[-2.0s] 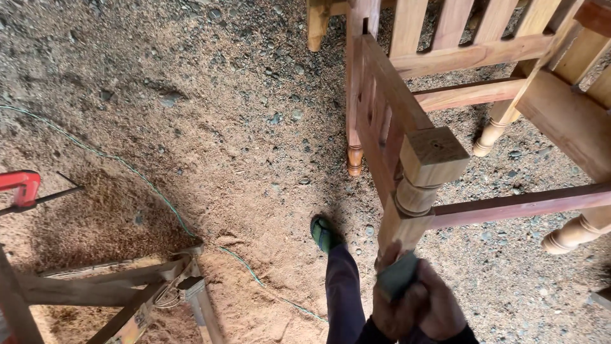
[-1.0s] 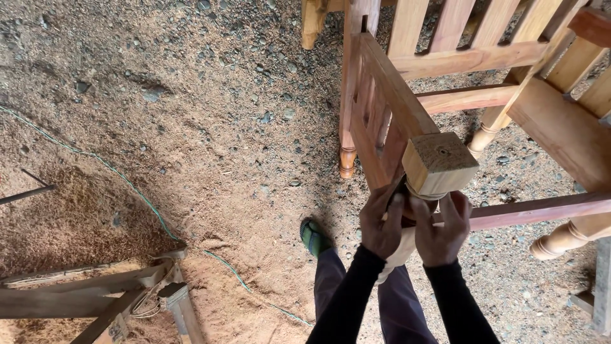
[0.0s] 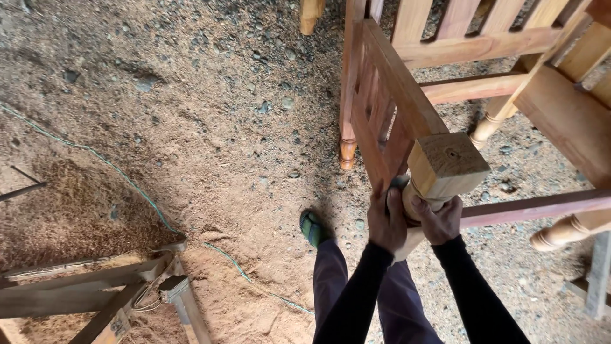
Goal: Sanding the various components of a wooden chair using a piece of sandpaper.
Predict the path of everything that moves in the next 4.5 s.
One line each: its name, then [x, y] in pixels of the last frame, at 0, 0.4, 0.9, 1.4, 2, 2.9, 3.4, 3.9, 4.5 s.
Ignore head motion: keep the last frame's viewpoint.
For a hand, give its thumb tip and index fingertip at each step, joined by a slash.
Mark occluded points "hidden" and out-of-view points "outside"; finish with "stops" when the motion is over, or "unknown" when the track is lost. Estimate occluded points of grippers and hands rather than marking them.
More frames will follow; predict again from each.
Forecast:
gray folded sandpaper: [397, 184] [402, 177] [399, 193] [396, 209] [416, 270] [417, 181] [413, 178] [408, 166] [415, 182]
left hand: [393, 192]/[404, 179] [392, 183]/[408, 179] [382, 192]/[387, 183] [399, 217]/[391, 200] [398, 265]/[407, 265] [507, 139]/[489, 123] [522, 145]/[497, 121] [528, 150]/[504, 125] [532, 153]/[506, 130]
right hand: [417, 199]/[429, 183] [412, 196]/[440, 175] [405, 194]/[436, 179] [409, 194]/[446, 169] [453, 220]/[459, 187] [428, 192]/[407, 183] [417, 189]/[412, 187] [406, 175]/[401, 164] [422, 191]/[412, 173]

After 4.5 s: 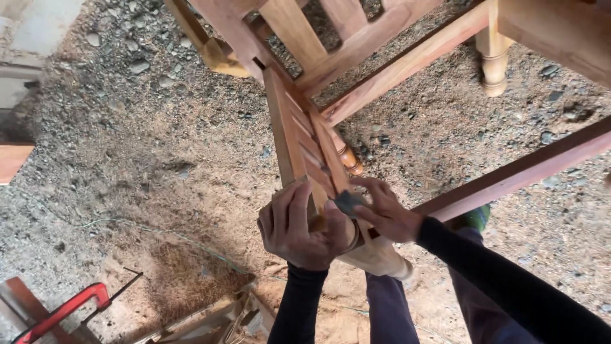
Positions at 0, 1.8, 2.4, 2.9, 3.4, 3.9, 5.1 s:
gray folded sandpaper: [349, 204] outside outside outside outside outside outside
left hand: [328, 201]/[307, 182] outside outside outside outside outside outside
right hand: [355, 212]/[347, 194] outside outside/[606, 235] outside outside outside/[603, 159] outside

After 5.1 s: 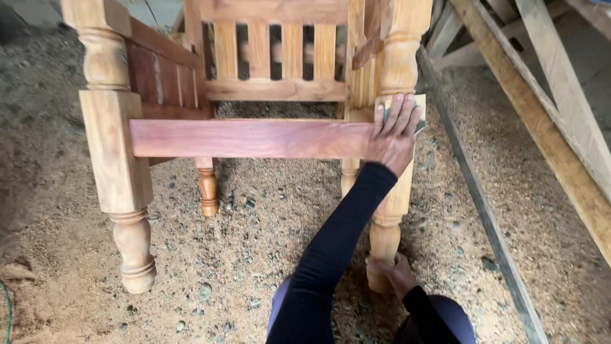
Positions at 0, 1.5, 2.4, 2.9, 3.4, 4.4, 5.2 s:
gray folded sandpaper: [401, 118] [358, 244] hidden hidden hidden hidden hidden
left hand: [403, 146]/[411, 121] [356, 251]/[364, 245] [368, 255]/[381, 263] [383, 259]/[388, 260] [388, 252]/[390, 254] [367, 225]/[379, 228] [389, 227]/[397, 223]
right hand: [370, 263]/[371, 258] [375, 268]/[375, 252] [375, 254]/[401, 237] [382, 255]/[415, 241] [391, 260]/[408, 249] [394, 227]/[410, 208] [411, 225]/[422, 213]

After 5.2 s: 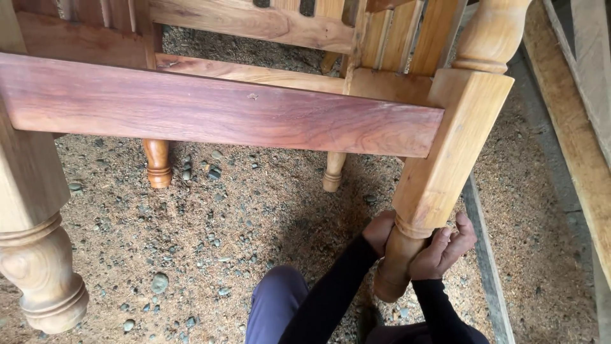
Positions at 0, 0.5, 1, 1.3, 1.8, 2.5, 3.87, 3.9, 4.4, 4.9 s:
gray folded sandpaper: hidden [407, 169] [414, 210] [435, 212] [459, 162] [499, 77] [485, 198] [474, 190] [476, 152] [432, 128]
left hand: [407, 220]/[413, 214] [412, 179]/[416, 172] [416, 206]/[422, 187] [438, 224]/[433, 199] [445, 204]/[460, 182] [489, 120]/[516, 86] [428, 81]/[398, 90] [432, 82]/[401, 90] [423, 91]/[389, 98] [437, 90]/[407, 87]
right hand: [448, 230]/[461, 215] [443, 224]/[430, 215] [435, 222]/[417, 210] [423, 221]/[407, 207] [406, 208]/[388, 195] [418, 201]/[390, 201] [481, 184]/[488, 150] [473, 179]/[475, 146] [491, 151]/[461, 119] [437, 131]/[421, 119]

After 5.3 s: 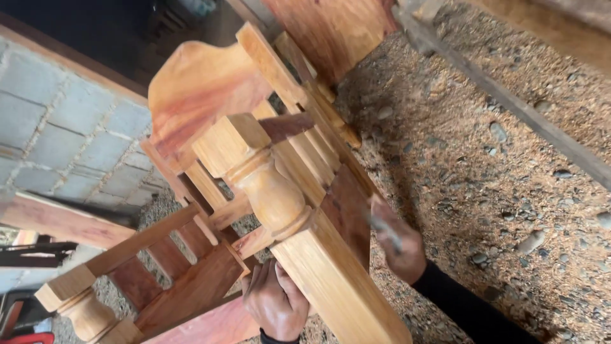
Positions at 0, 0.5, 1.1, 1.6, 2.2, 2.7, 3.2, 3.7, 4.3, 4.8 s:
gray folded sandpaper: [384, 230] [360, 209] [372, 290] [321, 264] [295, 256] [313, 267] [328, 320] [330, 295] outside outside
left hand: [282, 266]/[289, 270] [290, 266]/[297, 270] [296, 265]/[301, 271] [303, 266]/[299, 262] [260, 302]/[265, 270] [254, 316]/[262, 276] [256, 316]/[267, 276] [254, 324]/[265, 281] outside/[271, 305] outside
right hand: [371, 254]/[361, 235] [367, 221]/[356, 222] [353, 260]/[338, 224] [333, 290]/[318, 248] [313, 285]/[296, 245] [340, 304]/[315, 269] outside/[332, 306] [346, 327]/[332, 284] outside/[392, 324] outside/[431, 320]

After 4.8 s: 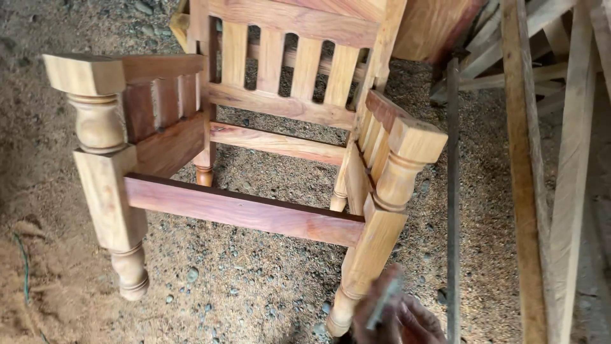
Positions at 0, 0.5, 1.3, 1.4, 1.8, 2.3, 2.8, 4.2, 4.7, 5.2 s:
gray folded sandpaper: [384, 301] [338, 227] [377, 107] [379, 103] [378, 98] hidden hidden hidden hidden [395, 136]
left hand: [354, 287]/[352, 262] [347, 228]/[342, 211] [381, 103]/[385, 111] [382, 102]/[385, 108] [377, 94]/[382, 102] [372, 98]/[377, 109] [376, 98]/[379, 107] [371, 96]/[374, 101] [372, 102]/[374, 105] [387, 132]/[391, 129]
right hand: [401, 296]/[401, 279] [415, 119]/[418, 117] [426, 127]/[417, 119] [427, 126]/[418, 119] [433, 138]/[427, 135] [463, 214]/[448, 205] [462, 210]/[445, 205] unknown

